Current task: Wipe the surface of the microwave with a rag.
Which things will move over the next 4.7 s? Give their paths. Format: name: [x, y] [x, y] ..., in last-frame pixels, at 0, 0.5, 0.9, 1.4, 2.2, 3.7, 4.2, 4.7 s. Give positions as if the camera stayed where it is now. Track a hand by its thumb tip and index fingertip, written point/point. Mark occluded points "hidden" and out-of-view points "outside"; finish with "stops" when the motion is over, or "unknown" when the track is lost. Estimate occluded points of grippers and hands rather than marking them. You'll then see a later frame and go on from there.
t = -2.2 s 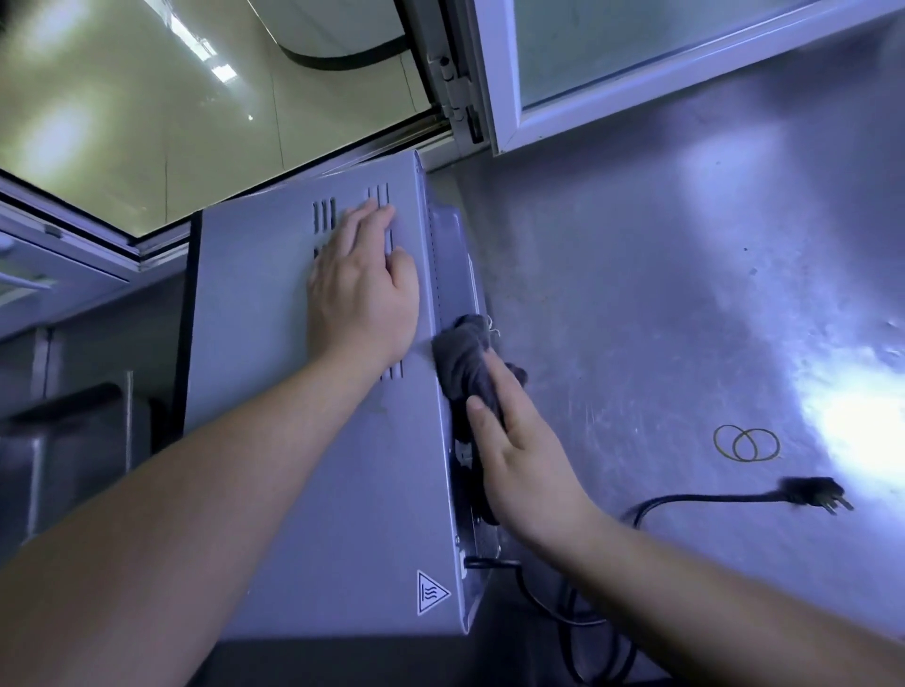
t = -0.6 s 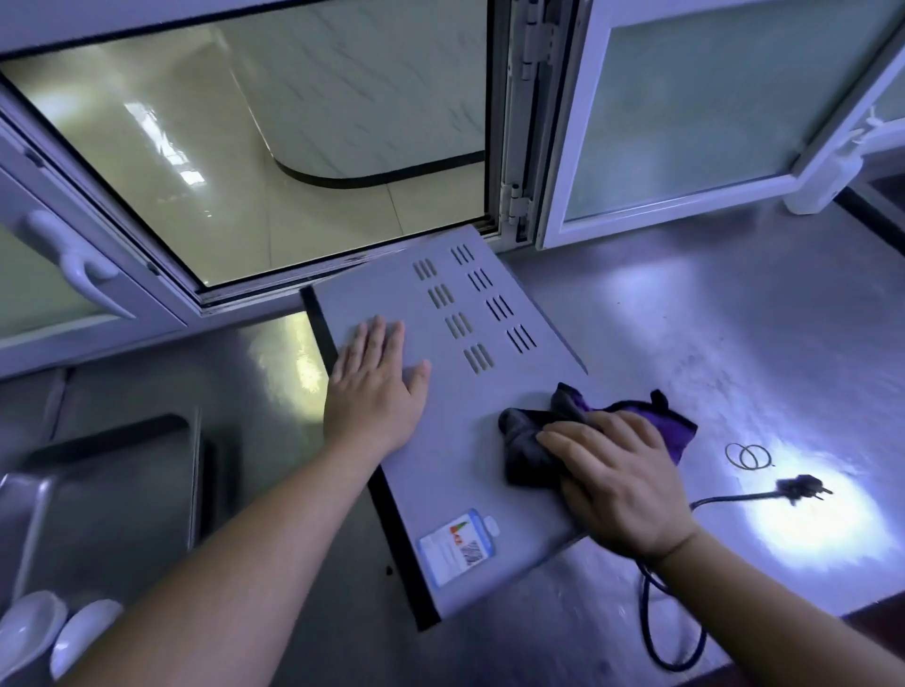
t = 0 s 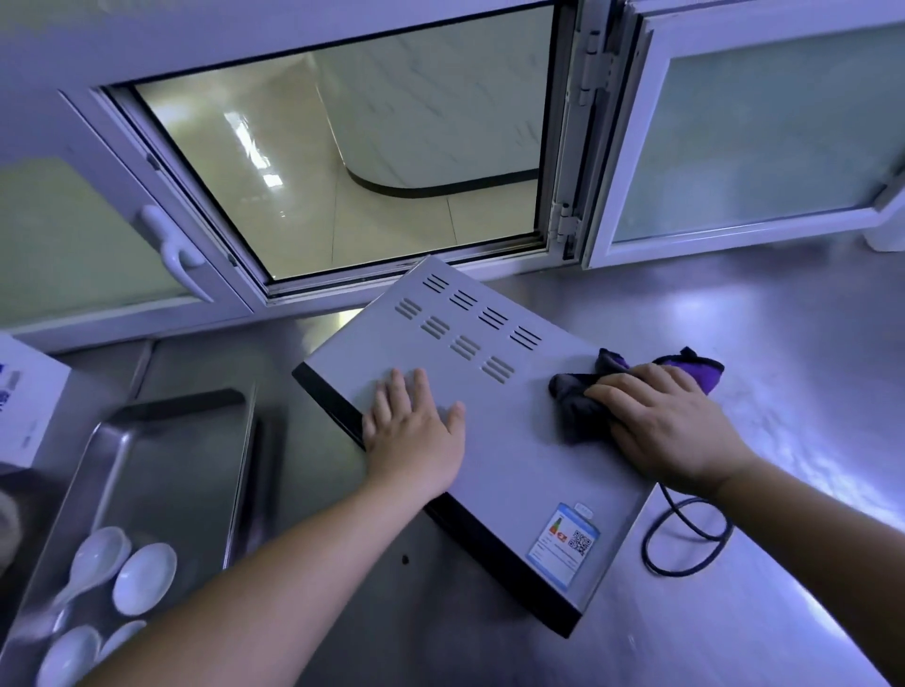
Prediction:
gray microwave oven: [478, 425] [493, 409] [489, 415] [504, 440] [538, 451] [511, 442] stops
gray and purple rag: [622, 390] [557, 506] [555, 505] [639, 479] [698, 458] [305, 510] [362, 441] [345, 424]
black power cord: [686, 538] [731, 520] [721, 521] [808, 511] [852, 501] hidden hidden hidden
left hand: [450, 399]/[415, 369] [392, 368]/[393, 328] [391, 376]/[386, 332] [412, 462]/[381, 417] [449, 504]/[410, 463] [298, 487]/[291, 461] [352, 423]/[349, 399] [341, 406]/[337, 385]
right hand: [610, 413]/[597, 393] [491, 540]/[491, 501] [499, 536]/[504, 498] [622, 520]/[605, 488] [656, 475]/[639, 449] [406, 404]/[404, 368] stops

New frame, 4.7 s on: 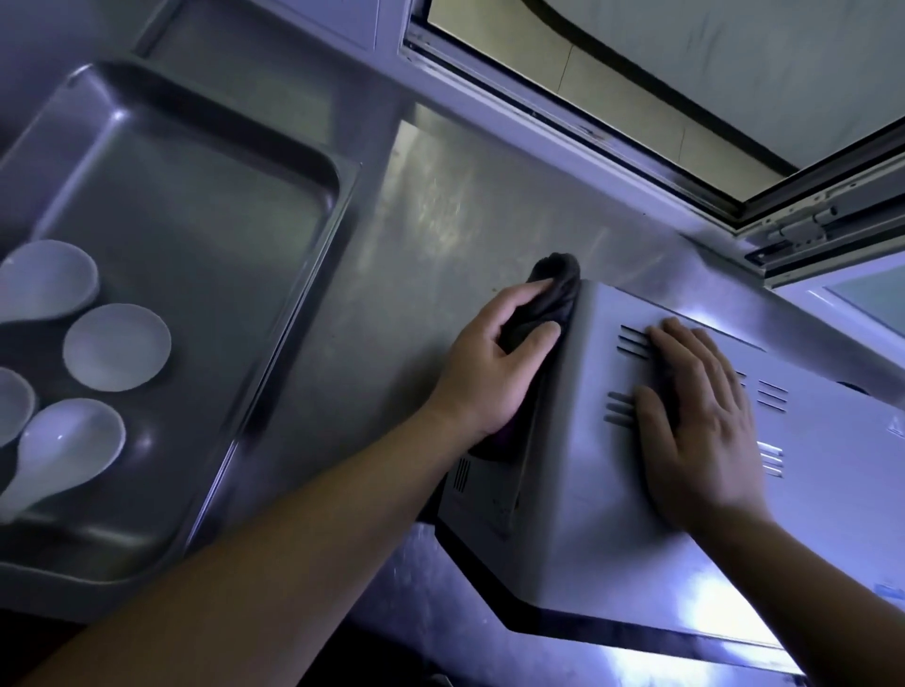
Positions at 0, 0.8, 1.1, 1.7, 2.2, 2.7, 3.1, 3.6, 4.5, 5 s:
gray and purple rag: [534, 347] [492, 593] [503, 497] [518, 353] [488, 574] [520, 431] [496, 367] [473, 465] [453, 438] [440, 557]
left hand: [548, 325]/[546, 287] [477, 623]/[509, 575] [490, 512]/[508, 458] [525, 337]/[533, 290] [501, 624]/[502, 546] [523, 438]/[526, 383] [513, 317]/[516, 286] [484, 432]/[486, 391] [470, 376]/[469, 358] [440, 485]/[447, 452]

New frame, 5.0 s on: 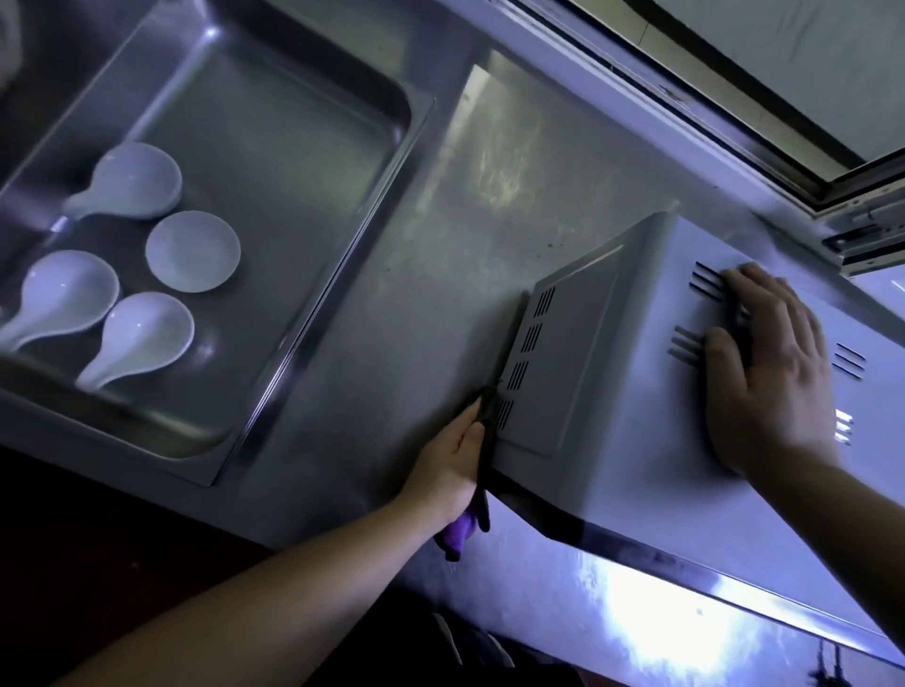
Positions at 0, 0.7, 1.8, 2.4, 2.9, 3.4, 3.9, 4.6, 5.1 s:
gray and purple rag: [474, 489] [535, 469] [531, 349] [529, 334] [599, 361] [531, 441] [485, 447] [572, 347] [548, 474]
left hand: [479, 421]/[490, 392] [532, 463]/[548, 410] [547, 296]/[551, 267] [544, 290]/[561, 264] [580, 370]/[591, 312] [520, 445]/[522, 391] [502, 390]/[501, 362] [612, 271]/[612, 231] [598, 436]/[588, 369]

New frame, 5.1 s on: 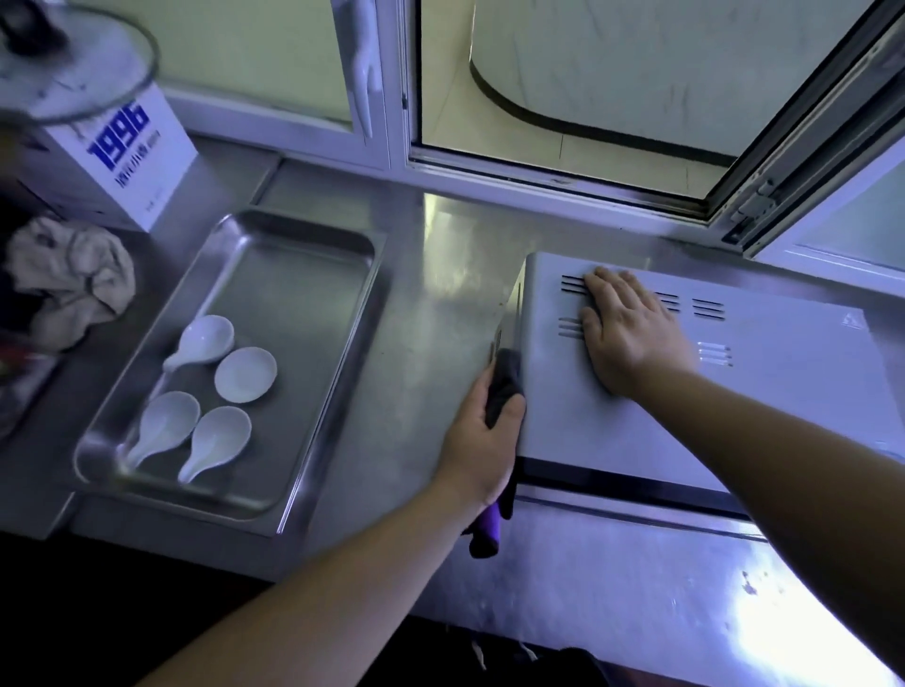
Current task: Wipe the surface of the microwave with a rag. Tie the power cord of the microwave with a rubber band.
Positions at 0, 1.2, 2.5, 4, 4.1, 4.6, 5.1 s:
gray microwave oven: [700, 397] [700, 397] [700, 397] [677, 397] [672, 395] [654, 387] [628, 379]
gray and purple rag: [499, 439] outside outside outside stops
left hand: [518, 398]/[507, 361] [844, 457]/[839, 415] outside [599, 424]/[547, 378] [593, 415]/[544, 369] [569, 403]/[538, 361] [677, 427]/[659, 383]
right hand: [589, 307]/[593, 275] outside outside outside outside outside outside/[890, 504]

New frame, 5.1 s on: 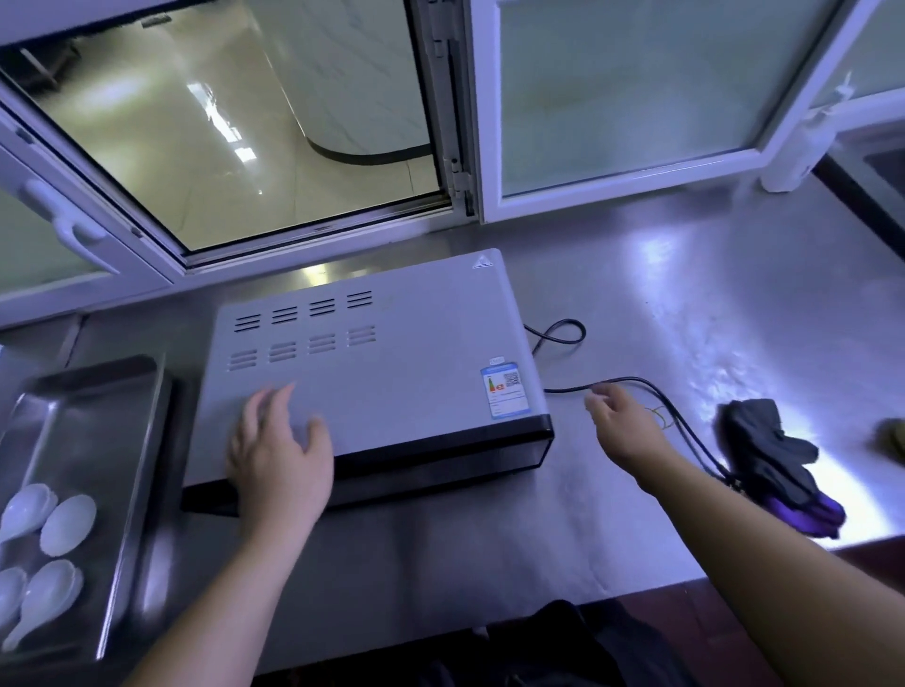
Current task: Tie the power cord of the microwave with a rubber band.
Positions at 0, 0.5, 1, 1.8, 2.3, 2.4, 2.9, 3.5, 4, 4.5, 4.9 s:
black power cord: [601, 382] [601, 382] [609, 372] [657, 285] [621, 308] [627, 301] [677, 271] [646, 253] [633, 264] [615, 293] [606, 322]
left hand: [311, 423]/[293, 393] [615, 419]/[627, 383] [620, 413]/[611, 390] [589, 362]/[569, 300] [592, 352]/[560, 328] [601, 348]/[568, 327] [666, 322]/[613, 285] [658, 246]/[641, 270] [648, 240]/[646, 266] [633, 272]/[631, 297] [627, 308]/[602, 330]
right hand: [592, 395]/[591, 388] [737, 456]/[730, 446] [718, 453]/[714, 453] [732, 367]/[726, 371] [729, 348]/[718, 351] [740, 339]/[729, 340] [806, 308]/[786, 310] [717, 291]/[712, 283] [654, 305]/[634, 295] [650, 350]/[634, 344] [681, 407]/[674, 408]

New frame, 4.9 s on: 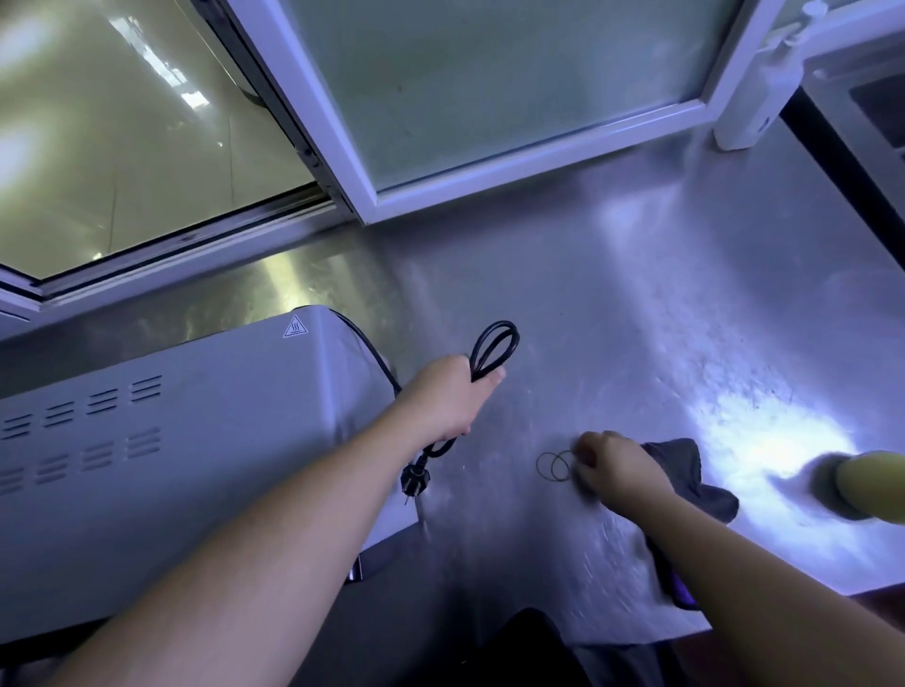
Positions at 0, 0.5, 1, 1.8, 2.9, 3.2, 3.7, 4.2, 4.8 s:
black power cord: [467, 390] [476, 392] [479, 391] [489, 402] [477, 391] [473, 390] [475, 393] [481, 404] [500, 411]
yellow rubber band: [557, 465] [555, 453] [552, 441] [549, 379] [520, 406] [517, 407] [512, 404] [531, 367] [525, 369]
left hand: [497, 364]/[465, 396] [504, 383]/[473, 404] [504, 388]/[473, 407] [513, 407]/[482, 419] [512, 388]/[500, 402] [501, 390]/[485, 405] [507, 393]/[492, 406] [500, 409]/[480, 420] [503, 419]/[509, 378]
right hand: [585, 458]/[579, 455] [546, 453]/[558, 452] [561, 437]/[556, 437] [565, 367]/[559, 377] [551, 361]/[542, 366] [576, 365]/[568, 364] [553, 379]/[544, 385] [557, 356]/[551, 363] [547, 362]/[538, 372]

